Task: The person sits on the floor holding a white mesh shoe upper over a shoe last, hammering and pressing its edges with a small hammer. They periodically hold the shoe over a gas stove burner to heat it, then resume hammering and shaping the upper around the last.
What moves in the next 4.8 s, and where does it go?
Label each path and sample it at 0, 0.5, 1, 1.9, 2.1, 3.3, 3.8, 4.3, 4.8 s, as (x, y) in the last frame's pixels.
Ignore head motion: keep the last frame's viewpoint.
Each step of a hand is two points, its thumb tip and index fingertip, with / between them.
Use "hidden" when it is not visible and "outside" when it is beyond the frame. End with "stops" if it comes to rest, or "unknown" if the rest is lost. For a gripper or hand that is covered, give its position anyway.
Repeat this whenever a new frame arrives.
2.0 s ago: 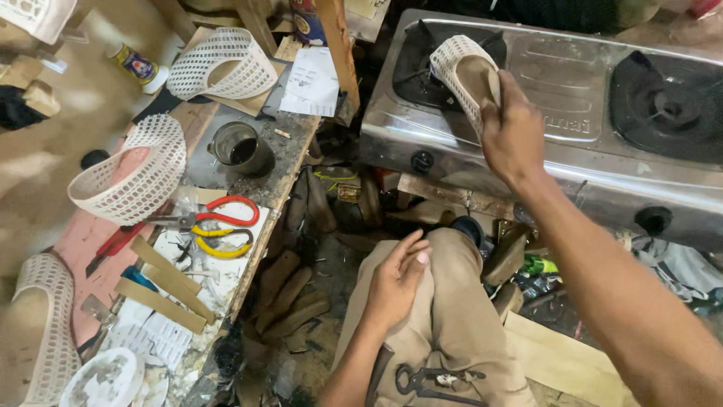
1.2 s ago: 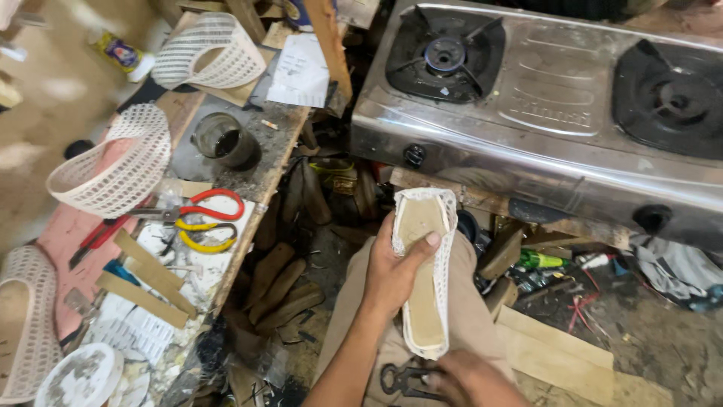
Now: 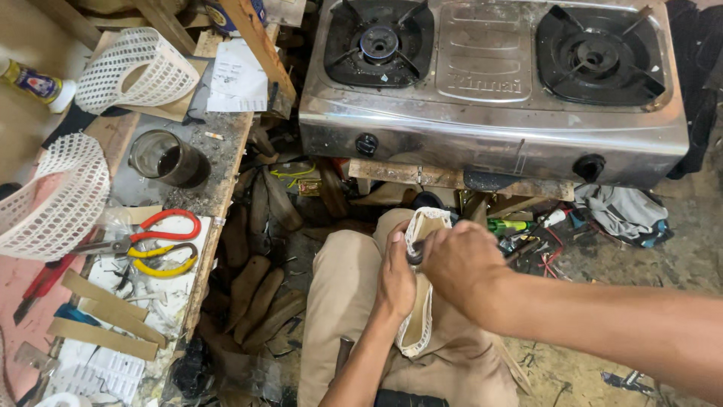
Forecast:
white mesh shoe on last: (420, 287) (408, 279) (412, 275) (413, 284) (420, 286) (410, 290) (412, 293) (406, 293) (425, 283)
black metal pincers: (417, 254) (411, 241) (411, 237) (414, 245) (421, 239) (410, 244) (411, 243) (403, 250) (454, 287)
left hand: (394, 235)/(413, 220) (395, 240)/(398, 218) (387, 236)/(399, 213) (396, 241)/(403, 222) (406, 247)/(401, 223) (391, 241)/(398, 228) (390, 249)/(393, 233) (388, 234)/(394, 231) (412, 264)/(414, 245)
right hand: (448, 260)/(451, 240) (447, 241)/(439, 228) (443, 247)/(431, 233) (454, 254)/(437, 236) (456, 256)/(452, 247) (443, 254)/(437, 236) (437, 268)/(432, 252) (436, 264)/(433, 247) (449, 292)/(455, 304)

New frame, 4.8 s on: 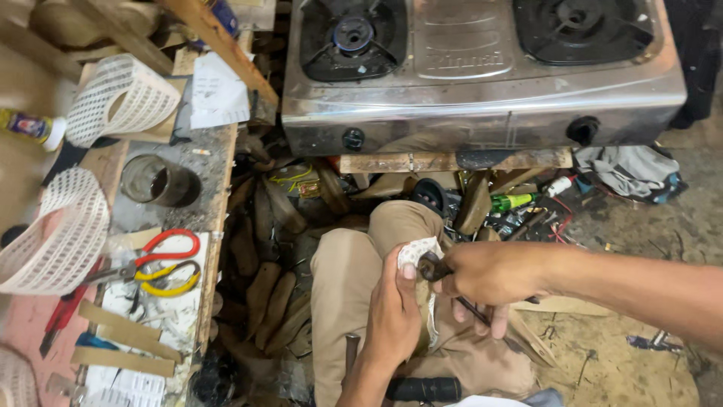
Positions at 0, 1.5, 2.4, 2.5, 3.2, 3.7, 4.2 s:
white mesh shoe on last: (423, 283) (415, 287) (420, 279) (418, 281) (414, 285) (411, 286) (347, 239)
black metal pincers: (450, 285) (469, 376) stops
small hammer with black grip: (401, 389) (443, 248) (437, 220) (460, 215) (431, 280) (452, 246) (378, 377)
left hand: (407, 266)/(408, 245) (363, 222)/(410, 217) (362, 198)/(416, 194) (359, 200)/(418, 198) (389, 209)/(408, 201) (384, 208)/(409, 213) (336, 237)/(339, 199)
right hand: (447, 290)/(454, 300) (442, 281)/(438, 252) (449, 253)/(443, 226) (449, 240)/(440, 195) (447, 304)/(439, 282) (452, 276)/(447, 242) (413, 289)/(404, 277)

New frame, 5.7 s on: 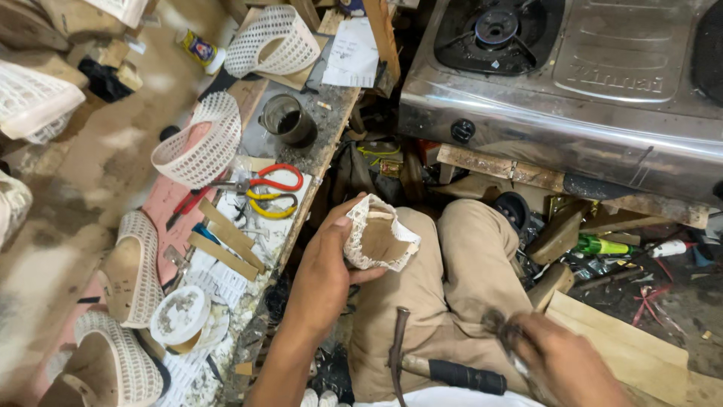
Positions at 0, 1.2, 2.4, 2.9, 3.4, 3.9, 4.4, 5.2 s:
white mesh shoe on last: (380, 237) (425, 218) (443, 208) (437, 212) (424, 219) (428, 222) (432, 230) (421, 232)
black metal pincers: (506, 336) (436, 214) (468, 198) (472, 202) (451, 197) (459, 206) (458, 227) (447, 239)
left hand: (340, 218)/(371, 199) (418, 202)/(435, 189) (438, 204)/(443, 167) (436, 217)/(439, 192) (425, 199)/(435, 186) (421, 223)/(428, 192) (427, 244)/(431, 208) (406, 248)/(411, 211)
right hand: (514, 342)/(512, 321) (479, 257)/(467, 220) (496, 254)/(479, 218) (485, 251)/(473, 233) (467, 251)/(463, 224) (464, 257)/(466, 242) (472, 289)/(472, 262) (433, 276)/(440, 266)

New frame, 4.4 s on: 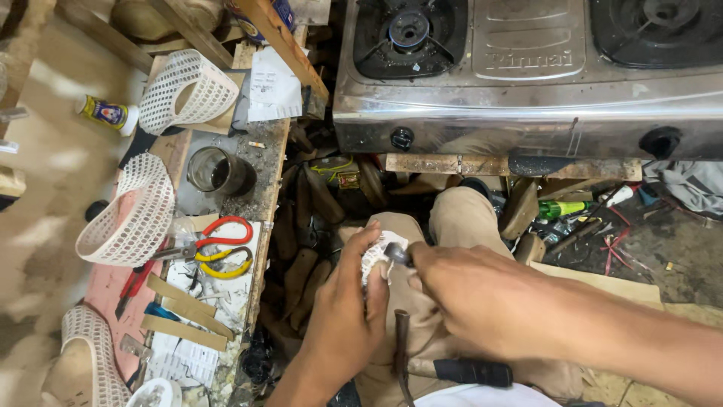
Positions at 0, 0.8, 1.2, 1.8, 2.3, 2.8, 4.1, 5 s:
white mesh shoe on last: (382, 256) (375, 255) (369, 267) (353, 277) (367, 251) (362, 242) (374, 234) (371, 233)
black metal pincers: (400, 254) (388, 272) (385, 294) (369, 317) (368, 297) (376, 284) (391, 282) (388, 279)
left hand: (380, 271)/(374, 233) (363, 277)/(360, 236) (359, 291)/(361, 260) (328, 315)/(329, 283) (345, 296)/(350, 268) (364, 288)/(352, 262) (373, 286)/(354, 261) (377, 286)/(355, 260)
right hand: (438, 302)/(433, 272) (396, 300)/(403, 285) (396, 319)/(405, 319) (399, 348)/(380, 323) (403, 319)/(392, 300) (405, 319)/(400, 294) (404, 301)/(418, 302) (391, 298)/(401, 310)

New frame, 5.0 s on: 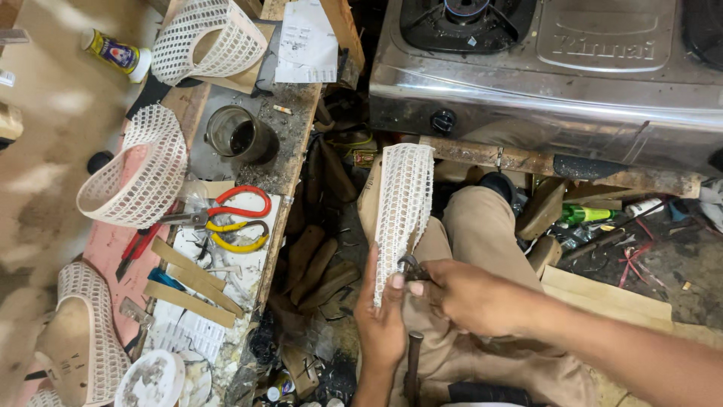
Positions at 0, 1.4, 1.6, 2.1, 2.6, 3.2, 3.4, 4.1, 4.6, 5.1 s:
white mesh shoe on last: (398, 217) (440, 268) (466, 270) (483, 278) (473, 250) (469, 262) (473, 267) (468, 275) (458, 270) (405, 226)
black metal pincers: (413, 269) (211, 245) stops
small hammer with black grip: (458, 393) (458, 393) (458, 393) (458, 393) (458, 393) (662, 331) (550, 232) (544, 232) (520, 270) (647, 289)
left hand: (398, 275)/(376, 244) (439, 227)/(409, 188) (471, 213)/(454, 182) (466, 216)/(474, 196) (451, 176)/(481, 173) (461, 196)/(475, 202) (458, 199)/(460, 198) (446, 203)/(448, 205) (435, 203)/(438, 207) (382, 188)/(394, 169)
right hand: (413, 288)/(421, 302) (461, 213)/(438, 196) (486, 235)/(470, 209) (507, 216)/(479, 215) (496, 262)/(495, 228) (589, 290)/(555, 276) (525, 247)/(509, 253) (523, 246)/(501, 261) (521, 286)/(500, 310) (586, 257)/(530, 265)

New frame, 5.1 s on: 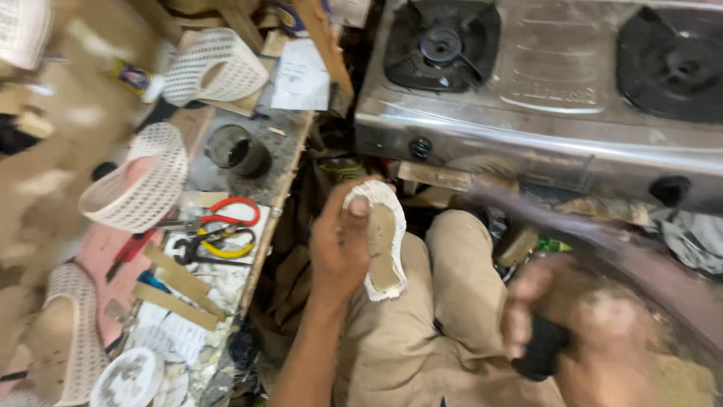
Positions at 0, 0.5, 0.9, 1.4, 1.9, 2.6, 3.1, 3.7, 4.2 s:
white mesh shoe on last: (380, 240) (366, 257) (345, 258) (338, 276) (314, 281) (385, 311) (406, 262) (399, 266) (400, 265)
small hammer with black grip: (554, 283) (433, 287) (408, 303) (479, 329) (384, 380) (397, 395) stops
left hand: (359, 204)/(373, 190) (321, 219)/(354, 190) (295, 219)/(337, 199) (283, 232)/(328, 230) (243, 249)/(278, 246) (304, 235)/(332, 232) (357, 262)/(386, 257) (417, 291)/(380, 245) (410, 280)/(374, 236)
right hand: (535, 272)/(491, 281) (432, 279)/(427, 300) (415, 322)/(401, 319) (431, 351)/(423, 333) (413, 380)/(410, 356) (426, 372)/(423, 329) (414, 269)/(404, 213) (425, 302)/(383, 249) (413, 273)/(409, 220)

